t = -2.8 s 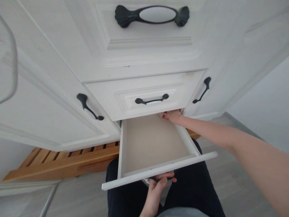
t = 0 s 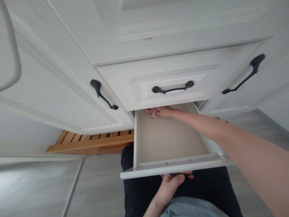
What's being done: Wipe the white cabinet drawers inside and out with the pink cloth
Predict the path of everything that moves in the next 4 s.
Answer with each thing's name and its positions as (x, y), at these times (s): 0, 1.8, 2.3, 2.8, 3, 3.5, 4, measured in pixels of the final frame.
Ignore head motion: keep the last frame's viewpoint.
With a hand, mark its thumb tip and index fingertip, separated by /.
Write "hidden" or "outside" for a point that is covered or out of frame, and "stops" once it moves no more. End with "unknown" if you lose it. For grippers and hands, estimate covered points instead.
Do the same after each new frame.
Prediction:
pink cloth: (153, 113) (187, 150) (171, 153) (151, 156) (136, 163) (164, 164) hidden
white drawer with black handle: (175, 160) (176, 158) (175, 159) (181, 157) (179, 157) (176, 159) (177, 162)
right hand: (154, 115)/(149, 111) (194, 149)/(187, 148) unknown

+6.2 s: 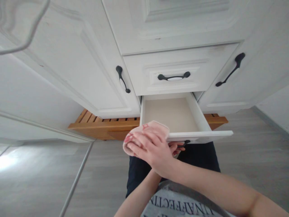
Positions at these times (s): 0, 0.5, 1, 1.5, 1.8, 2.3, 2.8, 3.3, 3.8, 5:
pink cloth: (145, 134) (191, 129) (221, 128) (208, 128) (196, 143) (192, 132) (188, 127) (190, 131) (195, 136) (173, 136)
white drawer with black handle: (176, 130) (168, 133) (172, 130) (173, 122) (171, 115) (168, 103) stops
left hand: (170, 143)/(168, 141) (177, 142)/(178, 142) (175, 139)/(179, 140) (173, 131)/(175, 133) (172, 119)/(173, 123) (170, 104)/(170, 110) (169, 103)/(170, 108) (169, 103)/(170, 107) (171, 116)/(171, 118) (157, 131)/(154, 134)
right hand: (135, 153)/(127, 141) (180, 141)/(178, 138) (220, 135)/(227, 126) (206, 126)/(218, 121) (195, 133)/(196, 131) (195, 123)/(196, 121) (192, 118)/(192, 117) (193, 122)/(192, 121) (201, 127)/(195, 127) (196, 133)/(195, 133)

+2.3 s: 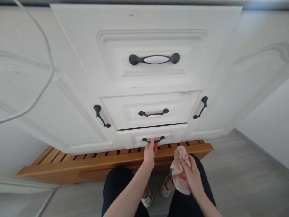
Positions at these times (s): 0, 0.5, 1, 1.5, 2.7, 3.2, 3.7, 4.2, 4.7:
pink cloth: (181, 171) (175, 164) (177, 172) (181, 184) (158, 183) (164, 178) (157, 170) (162, 177) (164, 178)
left hand: (154, 137)/(156, 142) (154, 135)/(155, 139) (154, 134)/(156, 138) (156, 150)/(157, 151) (138, 179)/(134, 183) (141, 184)/(138, 173) (159, 173)/(159, 175) (160, 181)/(153, 163) (158, 174)/(155, 167)
right hand: (181, 158)/(183, 155) (177, 153)/(178, 149) (178, 160)/(179, 157) (186, 170)/(181, 168) (183, 174)/(182, 173) (190, 161)/(189, 162) (163, 171)/(165, 170) (171, 161)/(169, 160) (172, 167)/(161, 169)

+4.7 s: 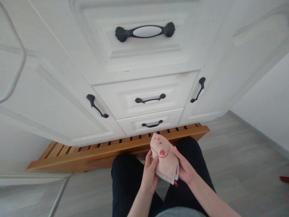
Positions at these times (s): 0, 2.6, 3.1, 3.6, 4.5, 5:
pink cloth: (164, 158) (129, 128) (153, 131) (135, 123) (172, 123) (133, 130)
left hand: (159, 155)/(155, 149) (157, 168)/(158, 169) (157, 168)/(158, 170) (159, 168)/(159, 171) (158, 168)/(159, 170) (156, 168)/(157, 170)
right hand: (171, 148)/(161, 151) (128, 135)/(122, 134) (156, 133)/(151, 134) (138, 130)/(132, 128) (178, 129)/(170, 126) (134, 135)/(132, 132)

